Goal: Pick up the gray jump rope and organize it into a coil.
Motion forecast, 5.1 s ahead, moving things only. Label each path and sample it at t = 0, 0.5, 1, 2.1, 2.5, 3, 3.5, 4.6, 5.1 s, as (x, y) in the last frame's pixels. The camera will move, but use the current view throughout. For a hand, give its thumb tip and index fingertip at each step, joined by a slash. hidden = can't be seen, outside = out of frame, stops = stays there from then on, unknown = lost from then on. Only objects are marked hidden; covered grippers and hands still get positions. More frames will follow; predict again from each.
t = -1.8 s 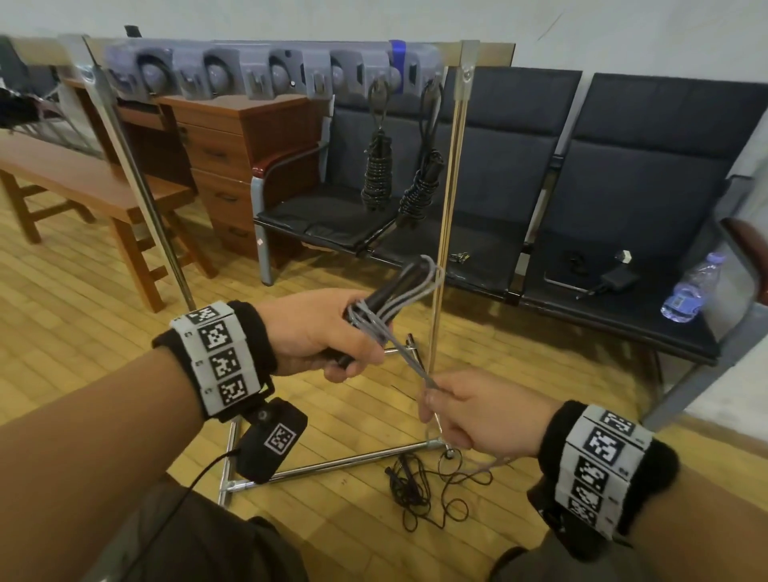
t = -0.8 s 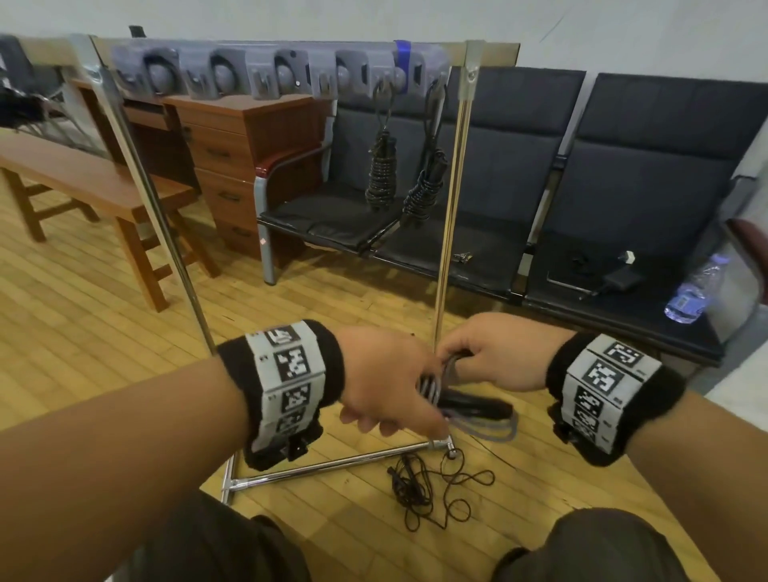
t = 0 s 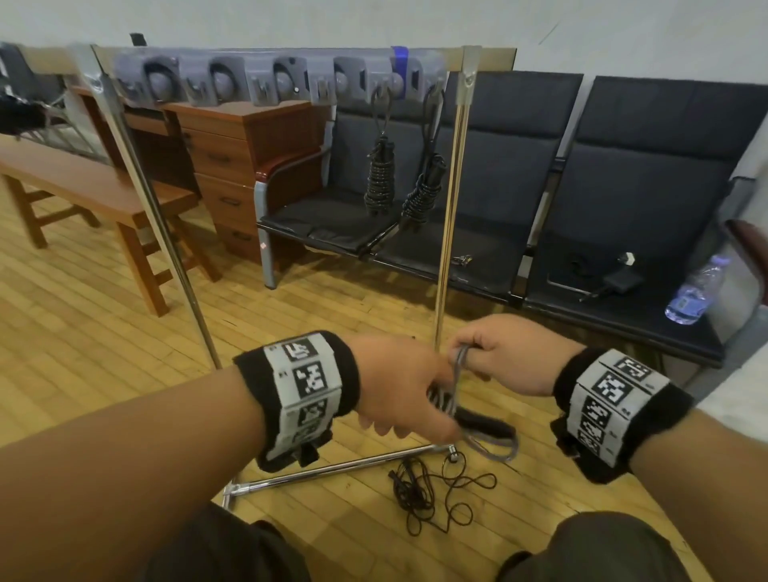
gray jump rope with black handles: (462, 415) (390, 299) (423, 378) (456, 388) (397, 347) (399, 356) (410, 354) (419, 359) (418, 361)
left hand: (456, 429)/(438, 417) (421, 310)/(421, 300) (415, 388)/(395, 376) (454, 411)/(435, 416) (429, 335)/(432, 335) (411, 320)/(421, 338) (418, 332)/(422, 335) (426, 334)/(433, 342) (426, 336)/(433, 345)
right hand: (450, 352)/(449, 370) (438, 349)/(437, 364) (421, 351)/(432, 368) (453, 362)/(461, 369) (434, 321)/(431, 336) (434, 329)/(425, 345) (448, 328)/(445, 324) (442, 338)/(445, 334) (437, 345)/(436, 335)

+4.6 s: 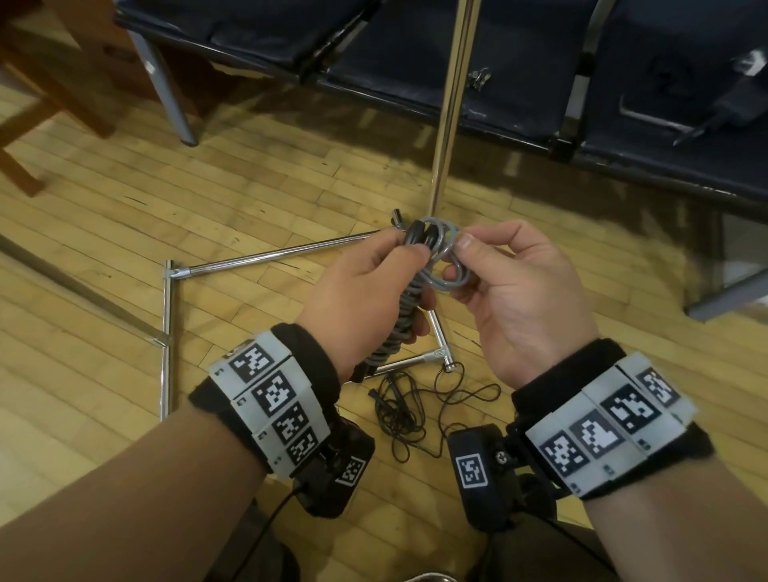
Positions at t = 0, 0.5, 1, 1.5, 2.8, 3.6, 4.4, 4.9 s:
gray jump rope with black handles: (408, 298) (406, 301) (407, 299) (434, 317) (376, 254) (279, 245) hidden hidden
left hand: (423, 243)/(440, 261) (425, 245)/(440, 265) (429, 286)/(422, 307) (470, 304)/(454, 328) (382, 207)/(364, 215) (249, 188)/(267, 212) unknown
right hand: (460, 247)/(467, 240) (447, 263)/(446, 240) (427, 274)/(415, 258) (493, 225)/(476, 239) (397, 270)/(387, 260) (366, 245)/(380, 222) unknown

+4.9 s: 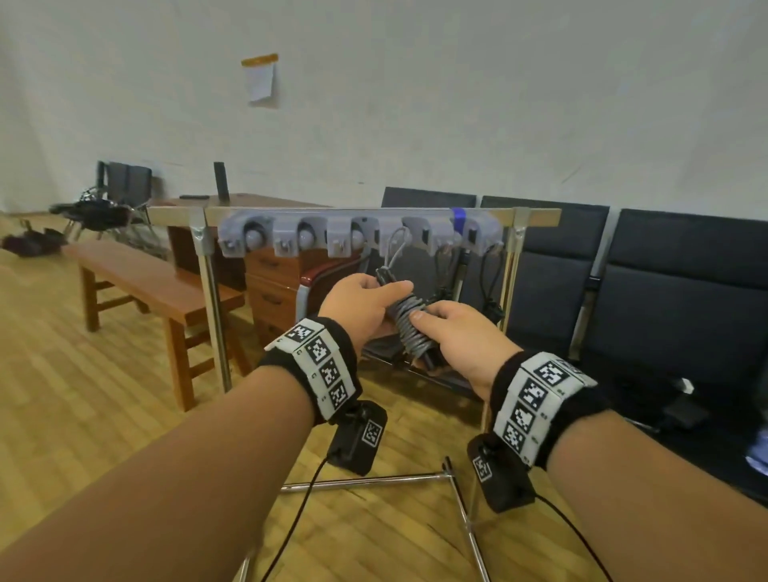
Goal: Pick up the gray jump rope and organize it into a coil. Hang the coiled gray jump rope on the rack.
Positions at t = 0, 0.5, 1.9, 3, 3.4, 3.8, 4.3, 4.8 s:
gray jump rope with black handles: (410, 324) (407, 338) hidden hidden (430, 371) (430, 371) hidden hidden
thin dark brown jump rope: outside outside outside outside outside outside (505, 577) (467, 541)
left hand: (407, 284)/(387, 293) (408, 310)/(387, 314) outside outside (468, 401)/(449, 440) (484, 500)/(484, 493) (506, 559)/(493, 562) (458, 499)/(457, 508)
right hand: (411, 310)/(407, 323) (405, 335)/(404, 341) outside outside (523, 542)/(512, 552) (521, 510)/(511, 530) (520, 481)/(505, 494) (473, 505)/(468, 509)

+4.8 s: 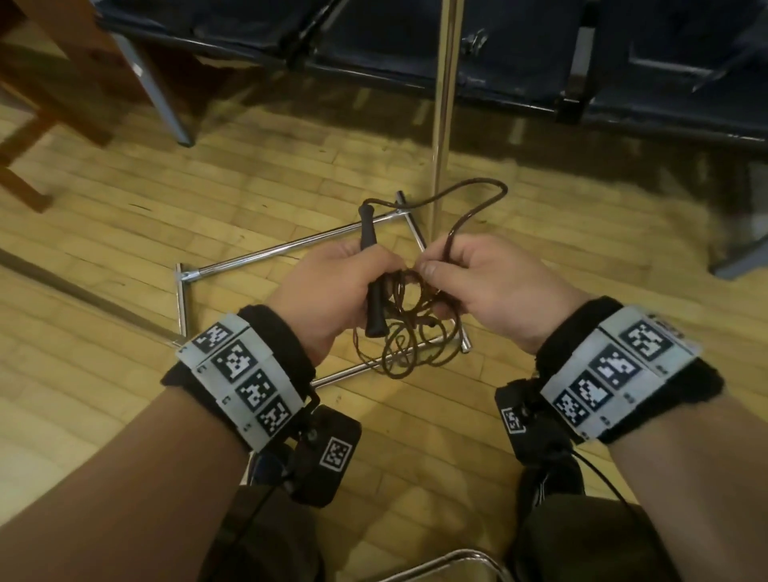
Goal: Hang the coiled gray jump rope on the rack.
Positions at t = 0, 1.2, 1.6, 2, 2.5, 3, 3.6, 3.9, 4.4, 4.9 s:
thin dark brown jump rope: (410, 318) (428, 357) (439, 360) (373, 361) (418, 367) (437, 359) (428, 346) (454, 341) (407, 350) (412, 335)
left hand: (393, 256)/(394, 269) (429, 236)/(421, 252) (282, 176)/(287, 189) (303, 222)/(305, 225) (326, 194)/(325, 204) (410, 262)/(428, 229) (333, 180)/(321, 223) (273, 170)/(277, 199) (424, 284)/(439, 264) (395, 276)/(399, 297)
right hand: (419, 262)/(410, 270) (414, 307)/(430, 324) (460, 318)/(451, 324) (453, 310)/(446, 303) (403, 295)/(406, 325) (402, 288)/(402, 312) (456, 279)/(451, 294) (462, 284)/(457, 295) (401, 307)/(416, 321) (432, 280)/(436, 291)

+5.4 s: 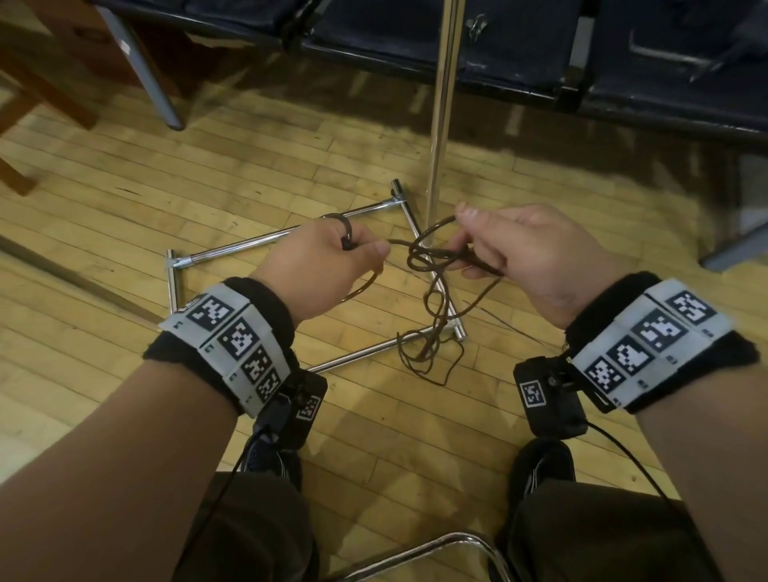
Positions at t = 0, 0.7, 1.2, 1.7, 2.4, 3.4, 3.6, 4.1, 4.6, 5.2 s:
thin dark brown jump rope: (432, 294) (416, 338) (417, 325) (424, 332) (434, 339) (417, 317) (448, 312) (449, 343) (473, 360) (449, 349)
left hand: (384, 239)/(377, 268) (426, 255)/(419, 279) (424, 258)/(411, 282) (395, 195)/(386, 224) (423, 285)/(455, 265) (401, 208)/(392, 245) (329, 165)/(328, 204) (350, 200)/(366, 160) (372, 248)/(379, 226) (427, 255)/(415, 273)
right hand: (460, 211)/(469, 270) (422, 290)/(393, 243) (422, 265)/(422, 273) (443, 304)/(445, 305) (431, 290)/(436, 307) (399, 264)/(397, 282) (439, 269)/(448, 298) (458, 262)/(468, 291) (470, 225)/(469, 243) (435, 262)/(438, 275)

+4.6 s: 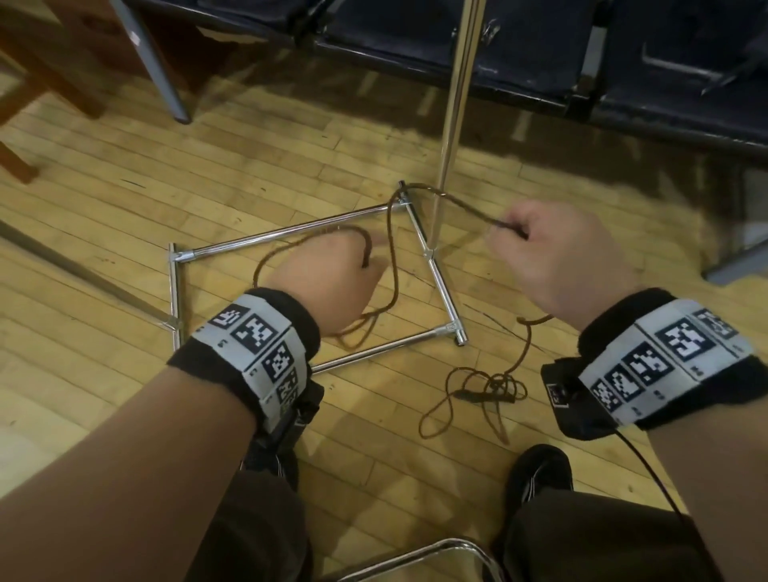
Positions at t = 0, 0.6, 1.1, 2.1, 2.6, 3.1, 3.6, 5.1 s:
thin dark brown jump rope: (480, 366) (457, 355) (488, 340) (488, 337) (423, 317) (491, 328) (439, 291) (408, 316)
left hand: (382, 250)/(389, 227) (438, 259)/(426, 277) (367, 202)/(369, 178) (344, 185)/(348, 159) (406, 207)/(393, 240) (347, 212)/(339, 166) (309, 149)/(317, 173) (414, 218)/(398, 259)
right hand: (482, 230)/(481, 248) (445, 267)/(448, 279) (450, 275)/(465, 302) (449, 268)/(453, 302) (449, 268)/(442, 293) (465, 268)/(465, 296) (467, 261)/(466, 295) (450, 288)/(450, 299)

